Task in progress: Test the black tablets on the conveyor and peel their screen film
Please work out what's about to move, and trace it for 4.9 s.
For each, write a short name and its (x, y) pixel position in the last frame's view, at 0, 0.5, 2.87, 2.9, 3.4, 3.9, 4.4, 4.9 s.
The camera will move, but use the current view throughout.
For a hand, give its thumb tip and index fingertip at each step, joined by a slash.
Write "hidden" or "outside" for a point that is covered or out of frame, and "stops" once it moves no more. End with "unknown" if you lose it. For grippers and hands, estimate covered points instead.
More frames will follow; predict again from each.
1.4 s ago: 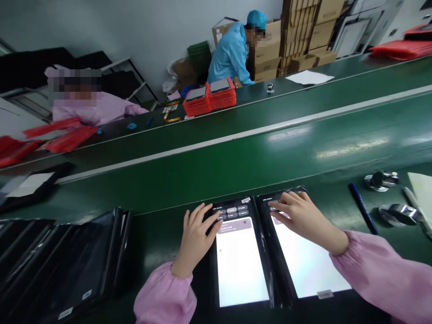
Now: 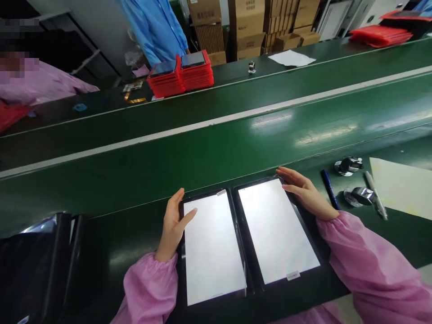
black tablet with lit screen: (213, 246) (214, 245) (254, 126) stops
black tablet with lit screen: (277, 229) (277, 229) (291, 118) stops
black tablet with dark screen and two stickers: (26, 274) (26, 274) (190, 260) (194, 263) (253, 258) (276, 229) (269, 233) (269, 233)
black tablet with white test screen: hidden hidden outside outside outside outside (176, 278) (195, 257)
left hand: (195, 207)/(182, 191) (198, 210)/(187, 190) (143, 304)/(163, 278) (145, 307)/(166, 279) outside/(133, 313) outside/(135, 301) (162, 264)/(152, 243) (171, 261)/(161, 244)
right hand: (280, 186)/(275, 169) (282, 193)/(276, 169) (206, 237)/(198, 248) (212, 238)/(202, 248) (254, 256)/(254, 235) (285, 216)/(280, 210) (342, 211)/(339, 195) (357, 196)/(354, 184)

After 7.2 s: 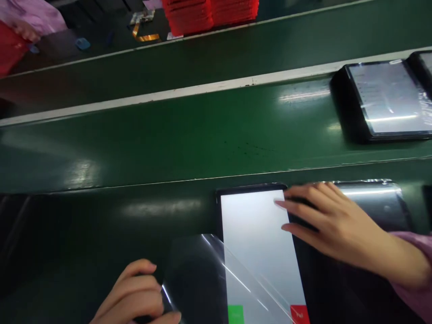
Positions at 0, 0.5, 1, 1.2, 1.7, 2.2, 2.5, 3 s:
clear screen film: (219, 283) (228, 250) (238, 216) (243, 200) (257, 172) (252, 201) (257, 194) (267, 272)
right hand: (287, 226)/(277, 205) (258, 178)/(268, 191) unknown

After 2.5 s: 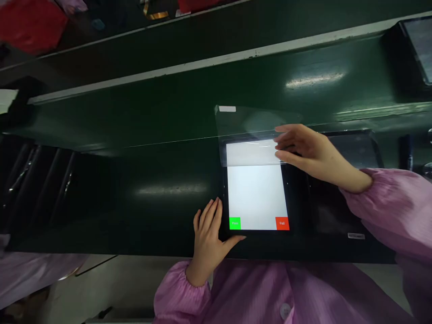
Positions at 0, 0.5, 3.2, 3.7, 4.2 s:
black tablet with white test screen: (257, 184) (257, 184) hidden hidden (251, 196)
clear screen film: (250, 136) (254, 185) hidden hidden hidden
left hand: (244, 231)/(221, 199) (241, 250)/(216, 218) unknown
right hand: (276, 154)/(272, 134) (303, 224)/(283, 219) unknown

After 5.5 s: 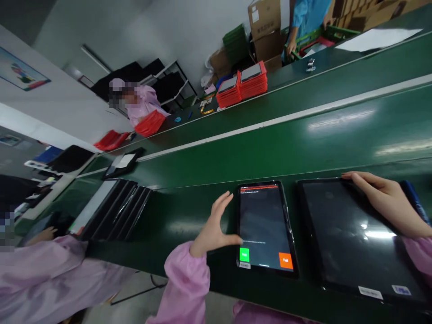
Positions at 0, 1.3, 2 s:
black tablet with dark screen and two stickers: (354, 238) (334, 228) (334, 228)
left hand: (246, 233)/(236, 194) (250, 200)/(249, 195) (230, 190)/(234, 187)

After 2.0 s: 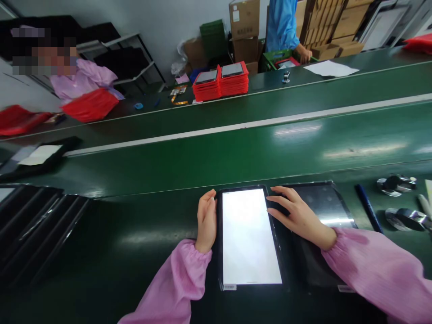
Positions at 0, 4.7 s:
black tablet with white test screen: (249, 237) (382, 133)
left hand: (210, 197)/(213, 193) (277, 213)/(271, 198)
right hand: (269, 208)/(264, 200) (370, 204)/(318, 172)

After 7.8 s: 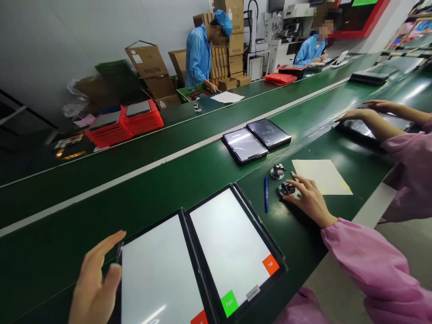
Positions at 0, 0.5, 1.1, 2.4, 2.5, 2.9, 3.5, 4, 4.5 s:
black tablet with white test screen: (233, 248) (233, 248) (241, 234) (236, 232) (236, 232) (234, 235) (242, 234) stops
clear screen film: hidden hidden (238, 236) (226, 204) (227, 204) (221, 209) (210, 186) (204, 242) (265, 297)
left hand: (118, 254)/(123, 232) (243, 316)/(246, 317) (233, 303)/(240, 313) (199, 188)/(198, 194) (200, 188)/(200, 194) (200, 186)/(198, 194) (167, 171)/(166, 179) (183, 247)/(189, 245) (125, 241)/(124, 246)
right hand: (282, 193)/(282, 182) (264, 185)/(261, 171) (219, 190)/(218, 190) (289, 283)/(270, 223) (289, 305)/(274, 227) (275, 273)/(279, 237) (286, 221)/(279, 202) (233, 264)/(243, 270) (310, 304)/(287, 300)

